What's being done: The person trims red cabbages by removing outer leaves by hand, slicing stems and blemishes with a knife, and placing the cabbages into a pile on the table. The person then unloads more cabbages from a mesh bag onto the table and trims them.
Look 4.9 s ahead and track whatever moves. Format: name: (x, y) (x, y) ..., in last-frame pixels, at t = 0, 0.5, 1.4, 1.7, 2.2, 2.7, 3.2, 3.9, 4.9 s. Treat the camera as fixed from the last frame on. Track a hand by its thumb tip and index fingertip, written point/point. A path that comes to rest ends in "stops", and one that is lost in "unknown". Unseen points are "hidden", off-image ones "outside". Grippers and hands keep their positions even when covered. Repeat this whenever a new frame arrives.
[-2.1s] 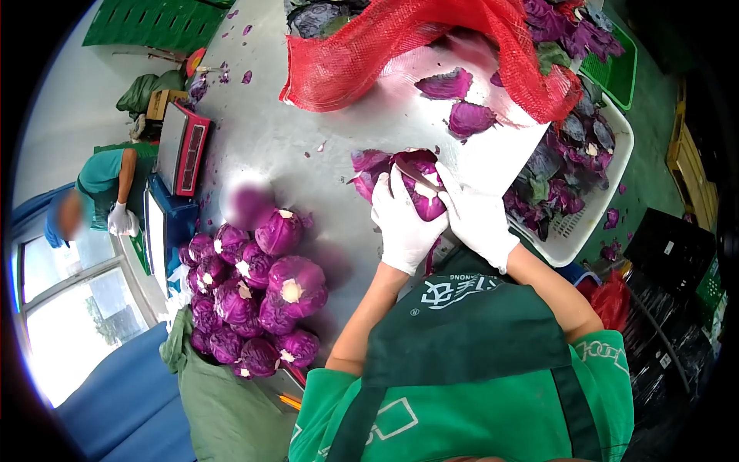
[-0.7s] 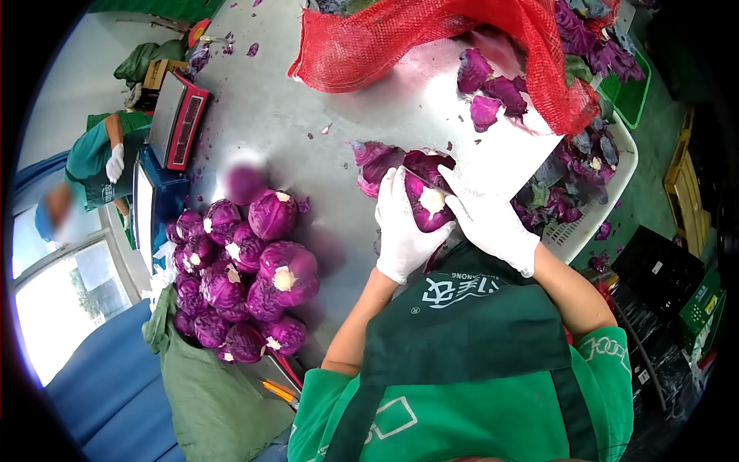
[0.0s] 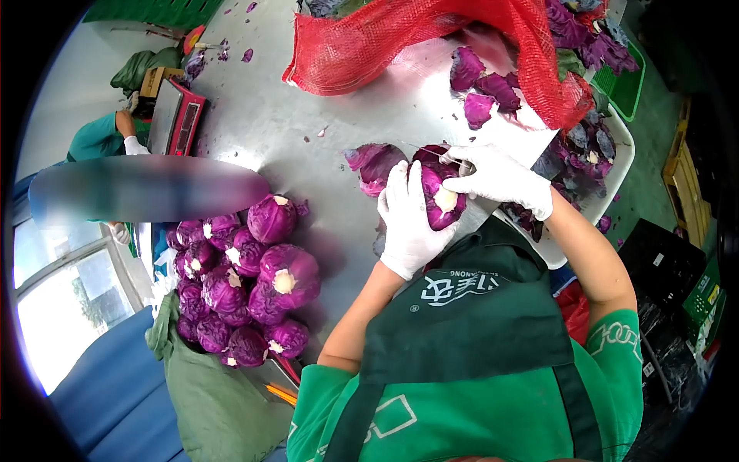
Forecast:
purple cabbage: (439, 194) (444, 194) (404, 220) (404, 213) (407, 223) (386, 210) (384, 204) (393, 199) (453, 174)
curved knife: (453, 161) (457, 148) (431, 190) (430, 195) (426, 178) (406, 200) (491, 131) (477, 122) (462, 179)
left hand: (452, 225)/(414, 163) (458, 223)/(430, 163) (422, 257)/(381, 198) (425, 236)/(376, 186) (425, 246)/(378, 202) (396, 213)/(360, 188) (370, 206)/(356, 186) (394, 209)/(365, 168) (470, 201)/(428, 144)
right hand: (448, 187)/(445, 161) (462, 175)/(465, 163) (430, 215)/(431, 177) (429, 230)/(423, 189) (435, 196)/(437, 181) (416, 225)/(406, 196) (483, 149)/(480, 134) (482, 140)/(477, 120) (474, 199)/(485, 160)

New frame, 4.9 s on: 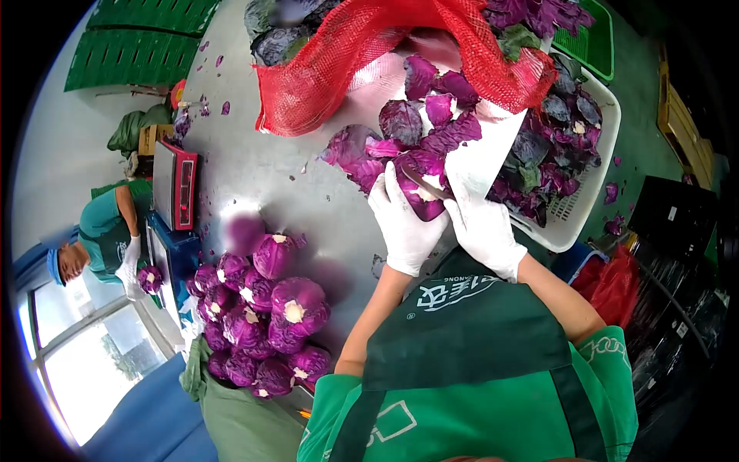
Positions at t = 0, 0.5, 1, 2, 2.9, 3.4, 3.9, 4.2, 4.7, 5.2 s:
purple cabbage: (420, 185) (428, 186) (403, 196) (413, 187) (420, 188) (399, 183) (392, 172) (391, 167) (389, 167) (387, 185)
curved knife: (430, 187) (438, 163) (456, 161) (453, 195) (435, 149) (429, 142) (420, 186) (420, 185) (442, 201) (422, 138)
left hand: (445, 206)/(389, 162) (448, 202)/(389, 158) (431, 227)/(369, 177) (439, 207)/(375, 173) (442, 211)/(388, 166) (408, 195)/(366, 169) (388, 176)/(365, 170) (394, 166)/(366, 166) (381, 162)/(365, 165) (390, 198)/(361, 171)
right hand: (446, 204)/(449, 163) (452, 167)/(446, 146) (436, 167)/(441, 129) (475, 215)/(470, 203) (453, 167)/(446, 149) (441, 164)/(445, 149) (421, 192)/(420, 167) (429, 185)/(419, 170) (460, 200)/(451, 194) (414, 167)/(410, 152)

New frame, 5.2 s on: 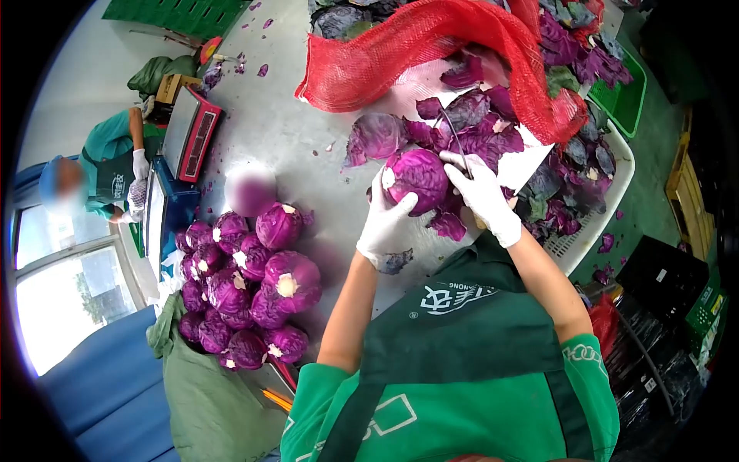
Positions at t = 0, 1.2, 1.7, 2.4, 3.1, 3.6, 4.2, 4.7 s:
purple cabbage: (415, 180) (458, 179) (460, 182) (457, 207) (461, 207) (456, 209) (434, 218) (401, 224)
curved knife: (457, 144) (483, 163) (469, 172) (499, 123) (476, 141) (480, 121) (454, 190) (506, 129)
left hand: (416, 192)/(391, 161) (476, 210)/(430, 147) (485, 204)/(441, 154) (473, 232)/(431, 175) (477, 231)/(433, 177) (470, 232)/(430, 180) (453, 244)/(420, 190) (413, 252)/(377, 193)
right hand: (444, 169)/(442, 155) (493, 189)/(495, 156) (480, 193)/(488, 157) (509, 137)/(511, 113) (485, 166)/(486, 147) (486, 131)/(495, 132) (448, 214)/(449, 194) (512, 148)/(517, 137)

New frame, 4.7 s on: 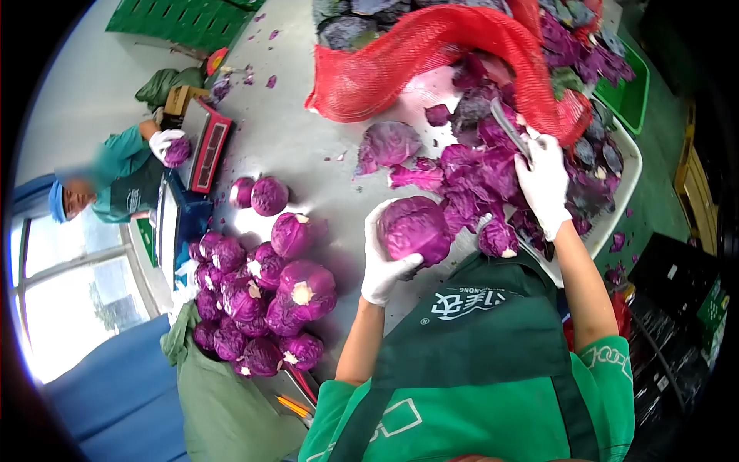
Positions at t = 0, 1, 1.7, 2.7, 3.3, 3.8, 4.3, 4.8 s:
purple cabbage: (413, 231) (356, 213) (224, 209) hidden hidden hidden hidden hidden
curved knife: (514, 134) (367, 205) (408, 164) (542, 113) (412, 115) (495, 93) (490, 156) (578, 144)
red mesh bag: (450, 35) (450, 35) (450, 35) (450, 35) (473, 92) (456, 86) (467, 86) (467, 86)
dark untrimmed cabbage: hidden hidden hidden hidden (306, 62) (306, 62) (343, 46) (525, 111)
left hand: (426, 259)/(390, 202) (333, 224)/(351, 192) (221, 194)/(205, 220) (253, 119)/(241, 116) (328, 138)/(317, 136) (366, 110)/(340, 104) (353, 60)/(353, 61) (498, 145)/(496, 105)
right hand: (520, 152)/(525, 141) (372, 221)/(391, 212) (397, 192)/(390, 168) (526, 123)/(522, 90) (400, 132)/(395, 115) (479, 104)/(475, 93) (471, 162)/(471, 136) (554, 142)/(554, 129)

